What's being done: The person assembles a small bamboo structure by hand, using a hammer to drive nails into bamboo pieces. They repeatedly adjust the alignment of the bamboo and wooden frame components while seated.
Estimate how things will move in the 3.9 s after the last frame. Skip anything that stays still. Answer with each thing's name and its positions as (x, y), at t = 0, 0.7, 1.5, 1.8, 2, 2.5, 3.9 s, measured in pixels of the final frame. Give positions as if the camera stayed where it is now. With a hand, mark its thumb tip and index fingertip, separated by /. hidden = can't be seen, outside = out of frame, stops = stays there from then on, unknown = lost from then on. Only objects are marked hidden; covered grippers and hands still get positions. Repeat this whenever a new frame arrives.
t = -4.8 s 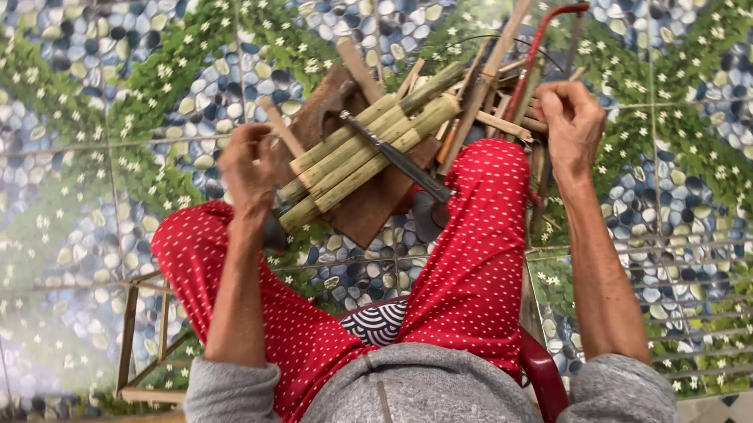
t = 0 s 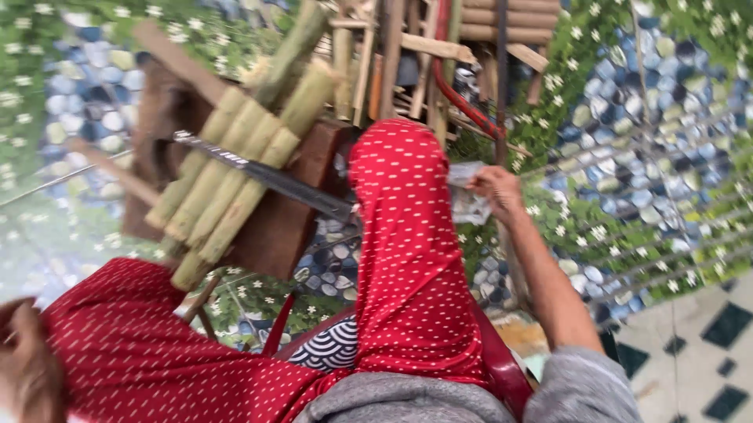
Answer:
small metal nail: hidden (135, 247) (150, 223) (157, 222) (157, 219) (153, 220) (147, 224)
left hand: (25, 309)/(40, 299) (140, 245)/(126, 223) (144, 229)/(150, 226) (155, 225)/(157, 222) (143, 224)/(155, 222) (144, 221)/(151, 222) (138, 234)/(134, 227)
right hand: (476, 172)/(479, 172) (146, 255)/(133, 255) (147, 209)/(151, 201) (153, 225)/(165, 210) (155, 218)/(165, 209) (136, 205)/(147, 209) (157, 217)/(162, 214)

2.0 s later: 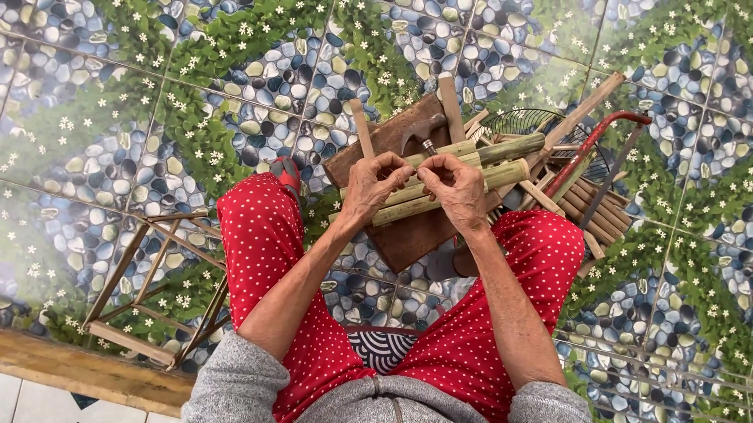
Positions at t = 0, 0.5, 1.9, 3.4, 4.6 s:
small metal nail: (416, 170) (420, 169) (419, 169) (414, 165) (430, 162)
left hand: (411, 167)/(410, 171) (411, 166)/(410, 169) (421, 171)/(415, 166) (410, 159)/(407, 160) (404, 170)/(404, 154)
right hand: (420, 169)/(422, 168) (433, 156)/(423, 162) (424, 169)/(424, 170) (417, 167)/(418, 168) (433, 162)/(437, 159)

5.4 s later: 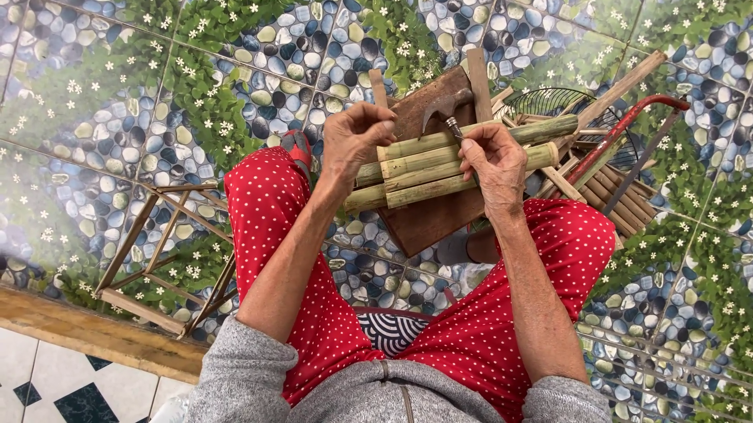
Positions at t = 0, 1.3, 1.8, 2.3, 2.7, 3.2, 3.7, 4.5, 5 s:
small metal nail: (460, 140) (458, 139) (465, 133) (492, 131) (490, 130) (483, 132) (450, 151) (407, 148) (393, 134)
left hand: (394, 124)/(389, 115) (371, 114)/(369, 117) (324, 126)/(323, 123) (332, 213)/(339, 198) (352, 194)/(351, 200) (351, 195)/(351, 201) (402, 200)/(400, 197) (406, 155)/(409, 146) (389, 135)/(394, 130)
right hand: (464, 140)/(467, 137) (463, 140)/(464, 138) (472, 134)/(473, 135) (499, 134)/(499, 135) (497, 135)/(497, 134) (491, 135)/(493, 135) (452, 152)/(453, 150) (404, 150)/(408, 151) (464, 151)/(473, 140)

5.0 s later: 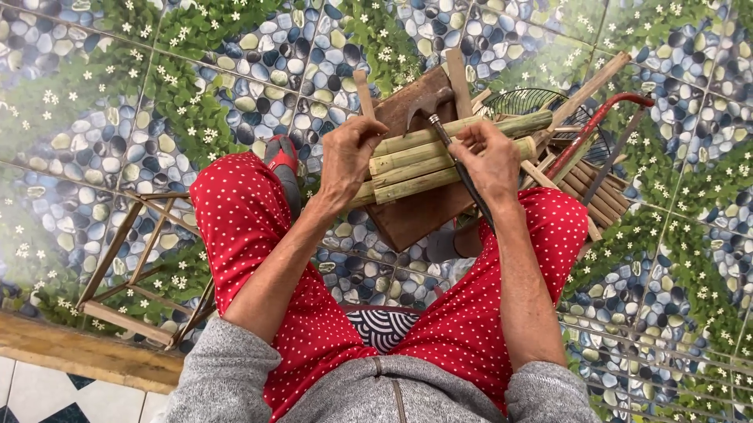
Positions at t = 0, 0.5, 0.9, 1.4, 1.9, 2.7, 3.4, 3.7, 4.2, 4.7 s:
claw hammer with black handle: (452, 152) (455, 149) (450, 137) (440, 153) (433, 160) (437, 161) (432, 169) (429, 179) (423, 183) (440, 169)
small metal nail: (384, 134) (384, 144) (385, 144) (384, 143) (381, 143) stops
left hand: (380, 135)/(385, 130) (386, 147)/(382, 144) (387, 145)/(382, 143) (382, 142)/(382, 141) (380, 143)/(378, 138) (376, 142)/(377, 139) (379, 143)/(379, 145) stops
right hand: (452, 148)/(460, 138) (454, 158)/(457, 145) (446, 150)/(448, 137) (432, 148)/(430, 155) (425, 155)/(424, 162) (427, 153)/(426, 159) (424, 163)/(423, 166) (419, 172)/(420, 175) (413, 181)/(416, 182) (437, 165)/(435, 175)

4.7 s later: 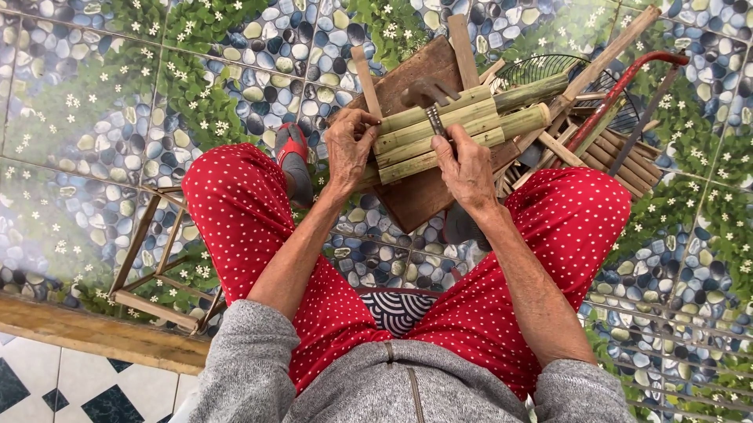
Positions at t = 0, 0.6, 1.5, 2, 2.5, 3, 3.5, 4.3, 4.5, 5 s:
claw hammer with black handle: (442, 140) (450, 155) (453, 153) (449, 154) (427, 148) (423, 148) (425, 147) (433, 143) (448, 168) (471, 208)
left hand: (378, 125)/(377, 121) (380, 124)/(378, 120) (346, 133)/(344, 130) (347, 145)/(347, 141) (345, 142)/(344, 138) (343, 138)/(342, 133) (365, 133)/(361, 130) (360, 124)/(357, 122) (349, 114)/(348, 111) (343, 110)/(342, 109)
right hand: (439, 136)/(438, 147) (445, 140)/(438, 155) (446, 138)/(438, 153) (441, 142)/(435, 154) (415, 138)/(415, 150) (413, 140)/(413, 152) (413, 139)/(412, 151) (423, 136)/(421, 148) (431, 165)/(429, 158) (436, 221)/(434, 211)

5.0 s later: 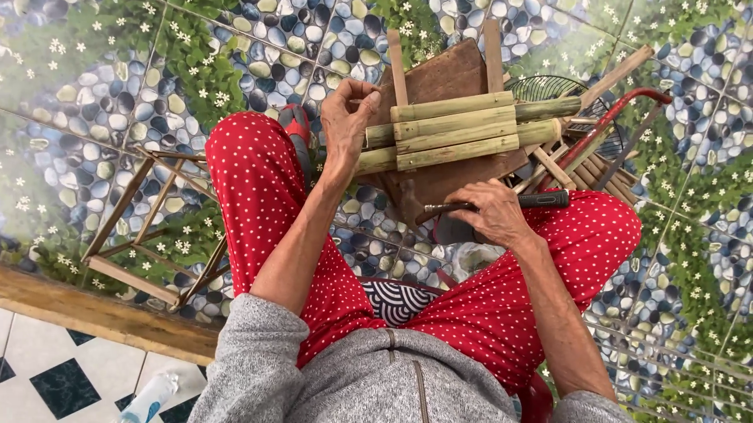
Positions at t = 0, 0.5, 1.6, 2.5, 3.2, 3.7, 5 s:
claw hammer with black handle: (485, 206) (472, 186) stops
left hand: (378, 93)/(377, 91) (380, 105)/(378, 103) (427, 159)/(427, 156) (390, 138)/(387, 120) (378, 143)/(390, 104) (378, 141)/(389, 106) (382, 139)/(387, 111)
right hand: (449, 215)/(447, 205) (452, 196)/(454, 183) (438, 154)/(440, 156) (460, 158)/(461, 157) (527, 135)/(527, 130) (464, 168)/(463, 160) (413, 102)/(415, 102)

